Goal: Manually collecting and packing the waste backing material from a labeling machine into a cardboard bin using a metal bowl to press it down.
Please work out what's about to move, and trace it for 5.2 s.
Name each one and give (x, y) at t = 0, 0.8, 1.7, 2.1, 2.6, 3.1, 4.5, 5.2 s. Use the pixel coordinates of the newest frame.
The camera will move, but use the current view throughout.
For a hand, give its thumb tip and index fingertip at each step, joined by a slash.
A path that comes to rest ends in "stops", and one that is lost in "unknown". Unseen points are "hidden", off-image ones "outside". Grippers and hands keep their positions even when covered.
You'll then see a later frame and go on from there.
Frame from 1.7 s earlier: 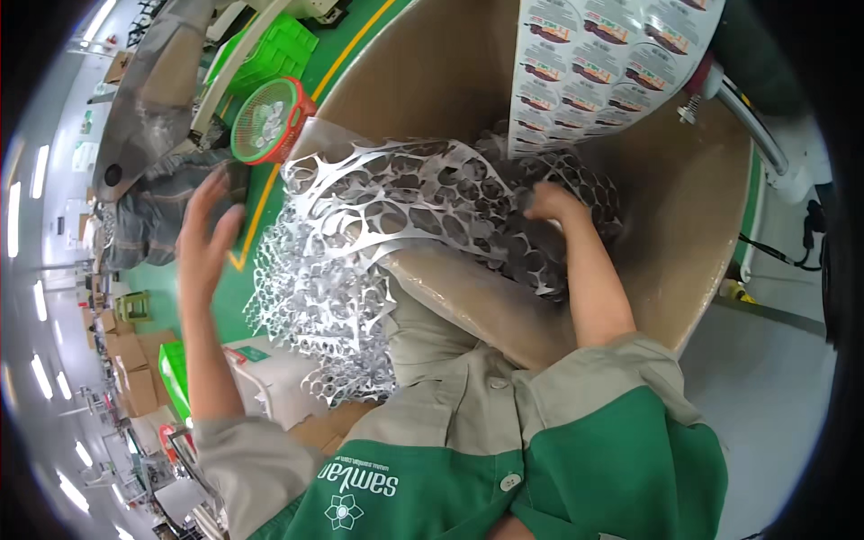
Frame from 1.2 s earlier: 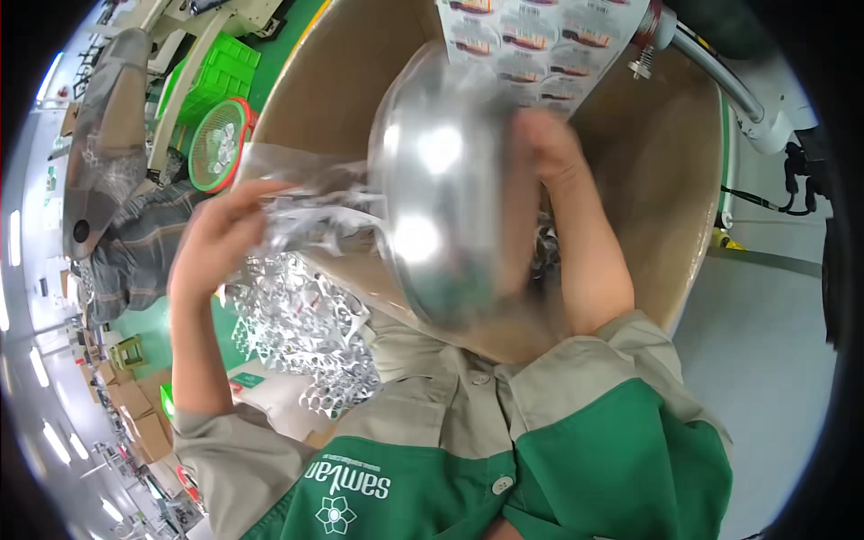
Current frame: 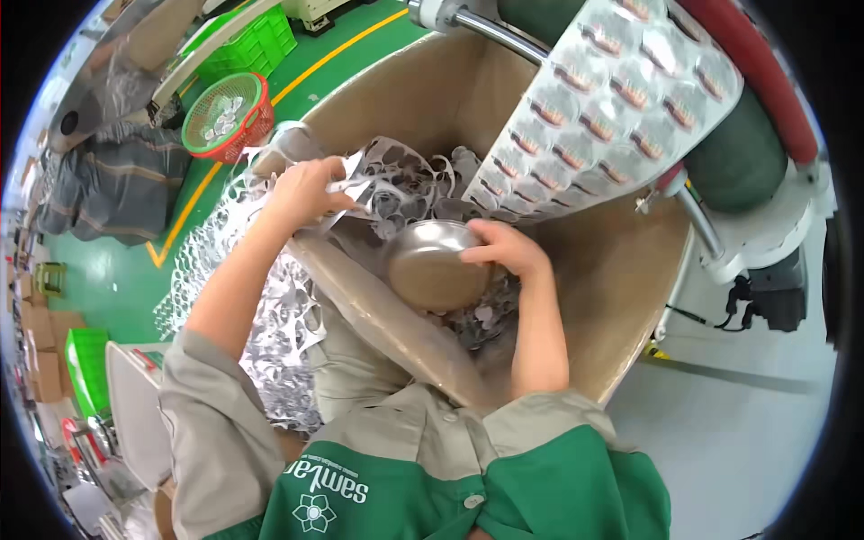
stainless steel bowl: (436, 266) (451, 158) (464, 264) (451, 250) (472, 304) (453, 150) (413, 189) (491, 214)
silver perforated label backing strip: (324, 223) (329, 259) (259, 285) (333, 272) (404, 320) (339, 262) (330, 270) (332, 257)
left hand: (349, 193)/(339, 174) (250, 287)/(258, 277) (26, 341)/(19, 331) (199, 242)/(200, 208) (436, 333)/(424, 286) (231, 159)/(244, 145) (264, 255)/(298, 248) (218, 204)/(218, 217)
right hand: (470, 258)/(471, 248) (542, 167)/(524, 156) (477, 253)/(490, 244) (464, 244)/(470, 233) (485, 298)/(490, 288) (550, 178)/(519, 161) (496, 199)/(482, 194) (526, 240)/(519, 230)

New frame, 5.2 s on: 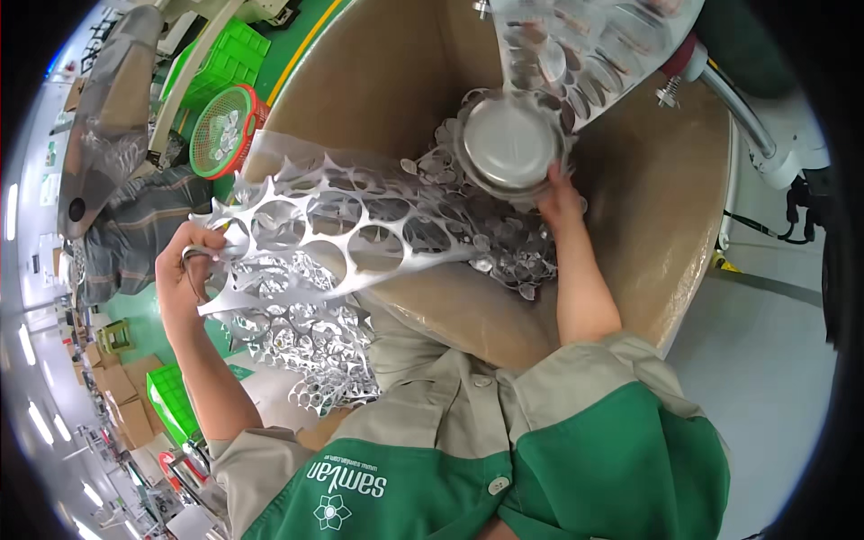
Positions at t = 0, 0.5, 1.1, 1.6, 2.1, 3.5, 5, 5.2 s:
stainless steel bowl: (510, 144) (411, 144) (441, 153) (420, 77) (514, 245) (398, 135) (543, 242) (507, 230)
silver perforated label backing strip: (337, 243) (336, 325) (338, 274) (381, 245) (332, 207) (247, 238) (371, 272) (374, 269)
left hand: (206, 240)/(216, 248) (177, 366)/(185, 333) (260, 381)/(247, 355) (339, 272)/(346, 250) (246, 149)/(248, 149) (104, 227)/(96, 187) (184, 253)/(175, 223) (372, 209)/(348, 174)
right hand: (554, 163)/(545, 154) (494, 101)/(471, 105) (443, 156)/(460, 144) (558, 46)/(519, 38) (517, 233)/(525, 222) (482, 106)/(457, 107) (537, 210)/(546, 212) (504, 213)/(512, 204)

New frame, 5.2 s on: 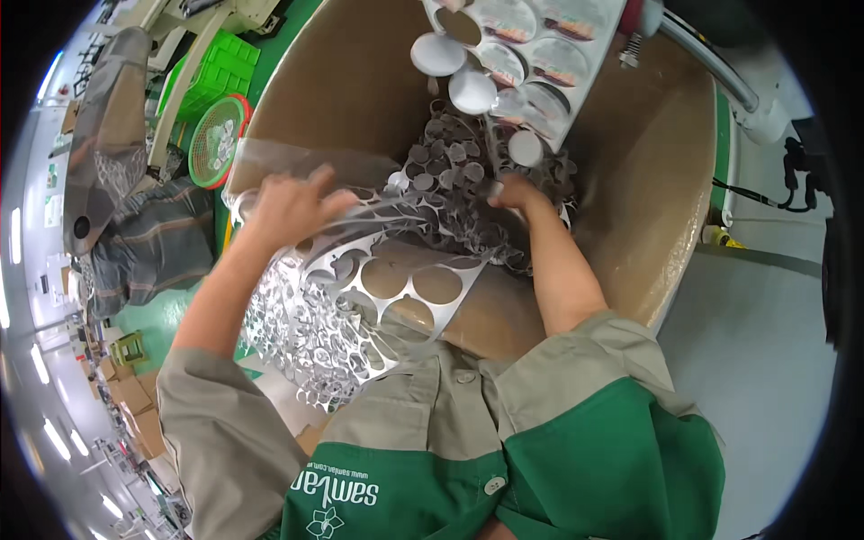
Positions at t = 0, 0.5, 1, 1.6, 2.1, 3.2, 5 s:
stainless steel bowl: (497, 216) (361, 94) (414, 136) (460, 217) (402, 51) (365, 111) (531, 225)
silver perforated label backing strip: (358, 263) (349, 255) (328, 235) (309, 202) (171, 246) (245, 302) (292, 266)
left hand: (346, 205)/(323, 173) (315, 282)/(352, 263) (243, 239)/(256, 209) (189, 211)/(190, 172) (79, 360)/(50, 318) (118, 354)/(113, 351) (408, 145)/(423, 117)
right hand: (492, 200)/(501, 189) (481, 55)/(451, 57) (421, 137)/(431, 124) (461, 218)/(465, 199) (388, 86)/(414, 68) (457, 61)/(422, 68) (531, 188)/(528, 146)

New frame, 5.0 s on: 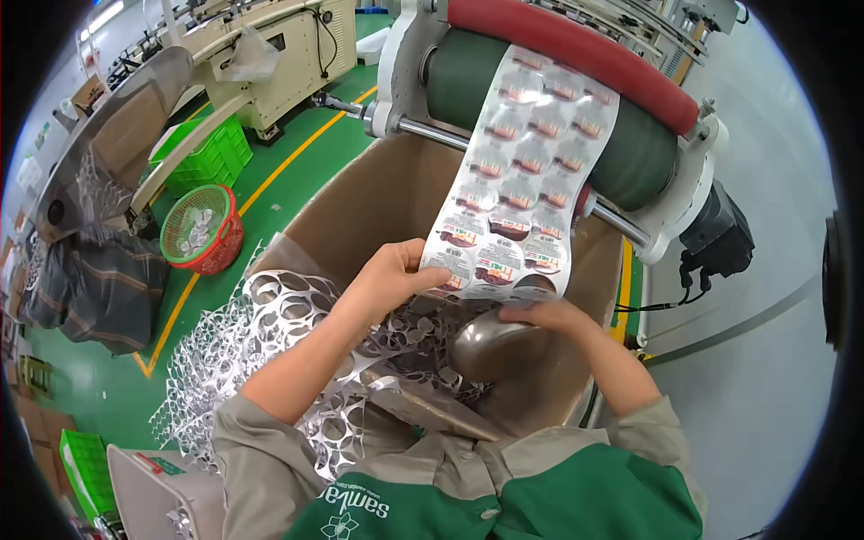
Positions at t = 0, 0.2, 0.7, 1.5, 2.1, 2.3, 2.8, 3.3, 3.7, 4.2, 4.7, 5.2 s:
stainless steel bowl: (497, 346) (500, 363) (513, 387) (523, 329) (378, 278) (437, 324) (389, 285) (391, 295) (452, 354) (375, 243) (418, 327) (465, 352)
silver perforated label backing strip: (317, 351) (308, 352) (302, 351) (327, 370) (343, 358) (343, 337) (294, 331) (288, 336) (260, 367) (317, 357) (351, 328) (358, 322)
left hand: (449, 275)/(455, 260) (442, 292)/(446, 277) (436, 292)/(438, 279) (384, 294)/(366, 261) (318, 363)/(339, 352) (309, 346)/(328, 331) (255, 272)/(263, 258) (210, 306)/(220, 294) (114, 413)/(117, 407) (317, 347)/(320, 320) (336, 350)/(317, 321) (318, 341)/(327, 316)
right hand: (500, 318)/(497, 292) (517, 334)/(515, 304) (518, 322)/(526, 348) (501, 301)/(516, 302) (441, 248)/(423, 259) (438, 308)/(444, 304) (453, 252)/(436, 254) (441, 264)/(420, 265) (459, 347)/(460, 339) (456, 219)/(432, 221) (417, 314)/(424, 305) (461, 336)/(467, 330)

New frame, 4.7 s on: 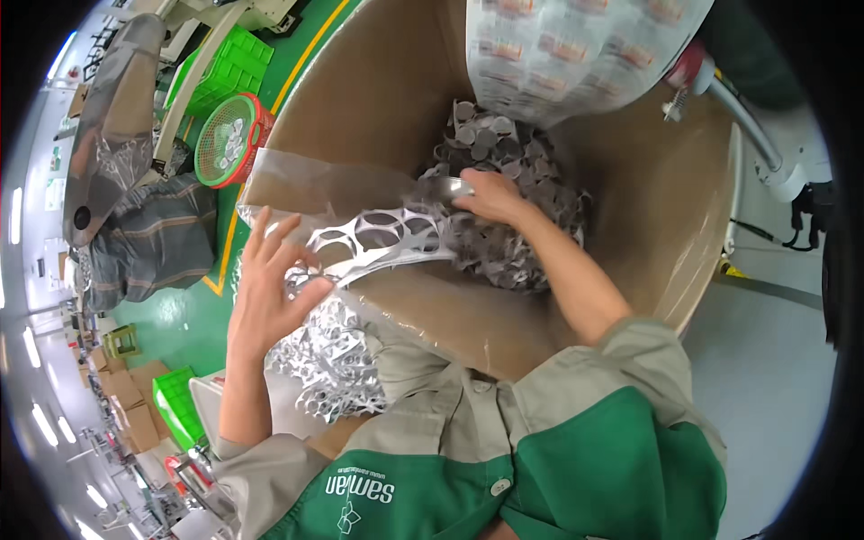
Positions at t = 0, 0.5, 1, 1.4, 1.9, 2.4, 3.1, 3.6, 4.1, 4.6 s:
stainless steel bowl: (466, 216) (531, 235) (477, 216) (436, 169) (449, 161) (540, 288) (480, 213) (469, 194) (484, 216) (494, 232)
silver perforated label backing strip: (351, 256) (361, 246) (326, 292) (291, 316) (342, 292) (384, 262) (403, 260) (354, 251) (364, 250) (367, 217)
left hand: (334, 290)/(309, 257) (314, 280)/(320, 247) (155, 357)/(166, 335) (86, 434)/(70, 398) (207, 398)/(187, 380) (387, 258)/(378, 226) (406, 204)/(401, 184) (335, 210)/(331, 205) (344, 243)/(330, 244) (224, 230)/(241, 247)
right hand: (463, 200)/(473, 187) (526, 216)/(534, 207) (471, 194)/(474, 188) (471, 148)/(473, 149) (479, 140)/(475, 132) (544, 244)/(549, 242) (414, 243)/(406, 238) (513, 157)/(485, 133) (477, 197)/(487, 181) (490, 212)/(491, 200)

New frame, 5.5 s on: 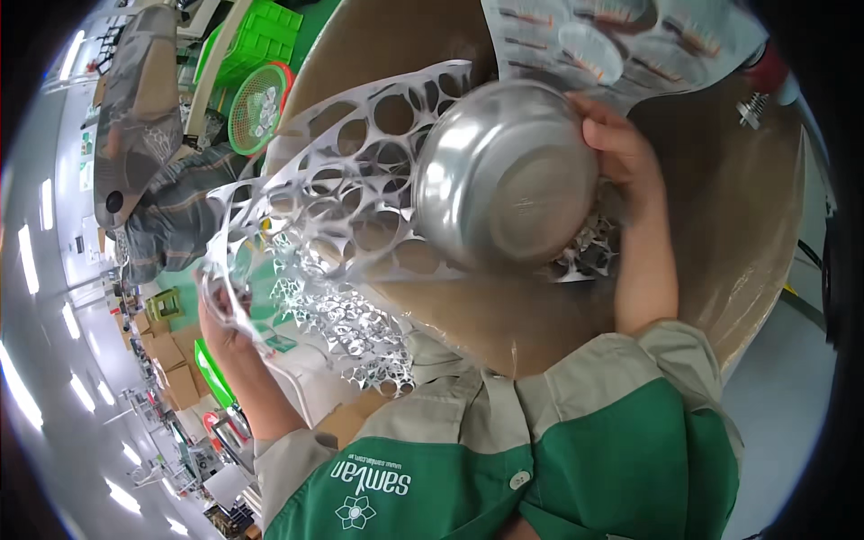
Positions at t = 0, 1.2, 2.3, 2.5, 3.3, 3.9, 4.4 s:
stainless steel bowl: (508, 178) (509, 160) (557, 205) (516, 216) (575, 216) (541, 160) (529, 200)
silver perforated label backing strip: (337, 202) (398, 269) (277, 366) (251, 353) (357, 275) (394, 266) (407, 270)
left hand: (199, 275)/(214, 269) (383, 254)/(381, 206) (122, 358)/(117, 331) (152, 348)/(151, 325) (239, 355)/(223, 341) (340, 297)/(376, 278) (329, 275)/(355, 265)
right hand: (583, 131)/(555, 114) (520, 159)/(531, 147) (551, 185)/(554, 176) (506, 213)/(488, 169) (521, 208)/(530, 190) (579, 157)/(523, 76) (532, 193)/(535, 177)

